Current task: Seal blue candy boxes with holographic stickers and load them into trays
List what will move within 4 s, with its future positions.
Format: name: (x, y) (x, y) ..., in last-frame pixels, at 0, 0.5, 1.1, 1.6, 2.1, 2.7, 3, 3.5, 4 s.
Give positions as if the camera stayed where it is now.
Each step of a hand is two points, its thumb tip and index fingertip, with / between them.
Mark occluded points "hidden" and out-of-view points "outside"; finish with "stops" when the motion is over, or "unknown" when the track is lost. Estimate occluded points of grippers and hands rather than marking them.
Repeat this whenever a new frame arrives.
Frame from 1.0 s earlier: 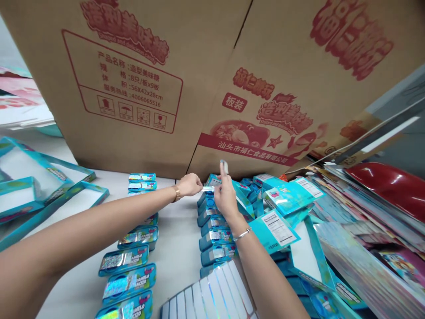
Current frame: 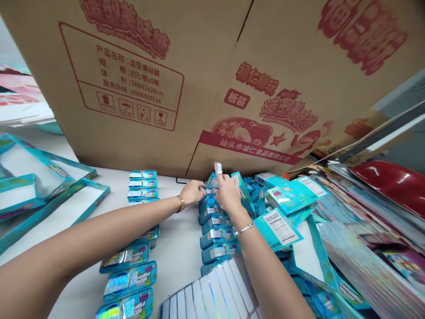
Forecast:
holographic seal sticker: (218, 168) (222, 167) (222, 203) (222, 222) (212, 200) (211, 199) (210, 200) (211, 199) hidden
left hand: (206, 193)/(207, 190) (206, 185)/(202, 188) (209, 171)/(228, 195) (217, 218)/(214, 230) (207, 199)/(202, 207) (206, 200)/(204, 203) (209, 202)/(204, 205) (208, 200)/(208, 201) (206, 199)/(201, 197)
right hand: (220, 189)/(217, 165) (224, 185)/(219, 165) (233, 188)/(222, 207) (244, 201)/(229, 218) (220, 195)/(221, 201) (222, 195)/(220, 201) (221, 196)/(220, 202) (220, 197)/(221, 198) (232, 196)/(228, 191)

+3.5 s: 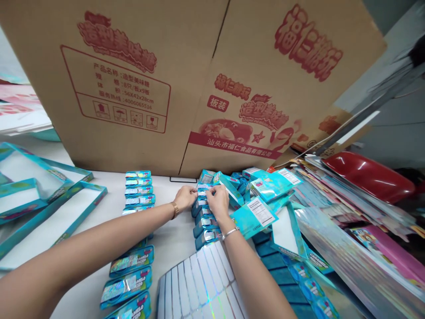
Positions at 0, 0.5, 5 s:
bunch of blue candy boxes: (127, 282) (127, 282) outside
left hand: (199, 195)/(199, 195) (197, 193)/(193, 192) outside
right hand: (210, 191)/(210, 192) (220, 189)/(216, 185) outside

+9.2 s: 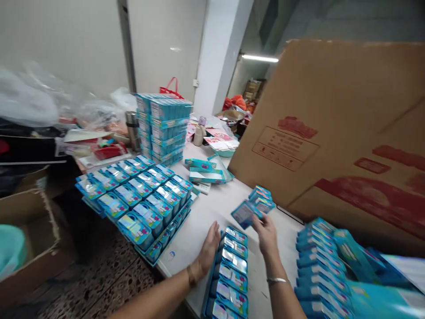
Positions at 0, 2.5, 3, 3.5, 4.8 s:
blue cardboard tray: (216, 276) (176, 285) (168, 285) stops
blue candy box: (244, 214) (265, 222) stops
left hand: (218, 237)/(217, 224) (212, 283)/(203, 243) (40, 314)/(64, 287) (100, 255)/(89, 232) (169, 306)/(147, 275)

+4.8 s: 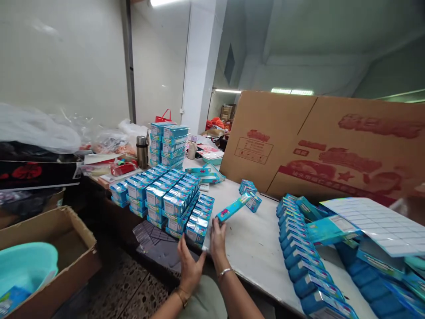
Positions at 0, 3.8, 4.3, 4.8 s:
bunch of blue candy boxes: (313, 288) (252, 222) (246, 221) (246, 221)
left hand: (203, 250)/(184, 235) (238, 208)/(246, 209) (232, 205)/(243, 208) (232, 207)/(241, 209)

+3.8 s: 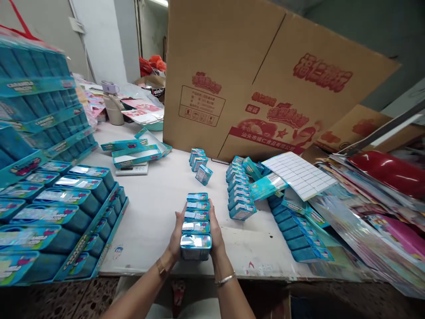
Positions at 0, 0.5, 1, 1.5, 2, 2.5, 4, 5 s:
blue candy box: (203, 175) (203, 175) (203, 175) (203, 175) (203, 175) (197, 169) (199, 204) (207, 204)
blue candy box: (199, 164) (199, 164) (199, 164) (199, 164) (199, 164) (196, 159) (196, 192) (195, 193)
left hand: (178, 208)/(191, 199) (171, 202)/(188, 196) (171, 204)/(186, 198) (184, 188)/(196, 189) (194, 199)/(200, 202) unknown

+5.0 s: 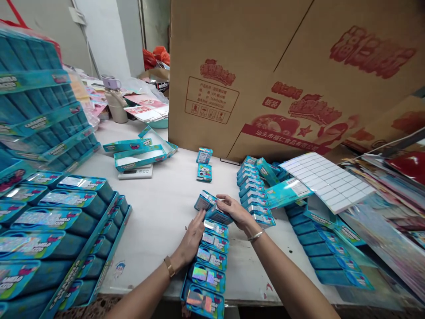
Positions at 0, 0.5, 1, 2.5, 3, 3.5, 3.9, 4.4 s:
blue cardboard tray: (190, 270) (193, 261) (198, 267) (179, 194) stops
bunch of blue candy boxes: (209, 269) (209, 269) (207, 261) (178, 186) stops
blue candy box: (218, 215) (217, 224) (218, 213) hidden hidden hidden hidden hidden
blue candy box: (205, 202) (207, 201) (215, 193) (229, 190) stops
blue cardboard tray: (141, 158) (141, 158) (141, 158) (212, 248) (229, 244) stops
bunch of blue candy boxes: (256, 207) (256, 207) (256, 207) (256, 207) (258, 212) (269, 224) (225, 251) (216, 261)
left hand: (204, 223)/(206, 210) (181, 228)/(184, 209) (206, 286)/(173, 259) (209, 232)/(198, 216) (255, 193)/(250, 190) (264, 199)/(266, 195) (208, 225)/(218, 214) (199, 243)/(206, 228)
right hand: (216, 201)/(215, 198) (210, 205)/(212, 200) (214, 191)/(215, 187) (222, 272)/(225, 258) (291, 201)/(270, 190) (295, 212)/(278, 200) (250, 237)/(242, 218) (232, 246)/(224, 228)

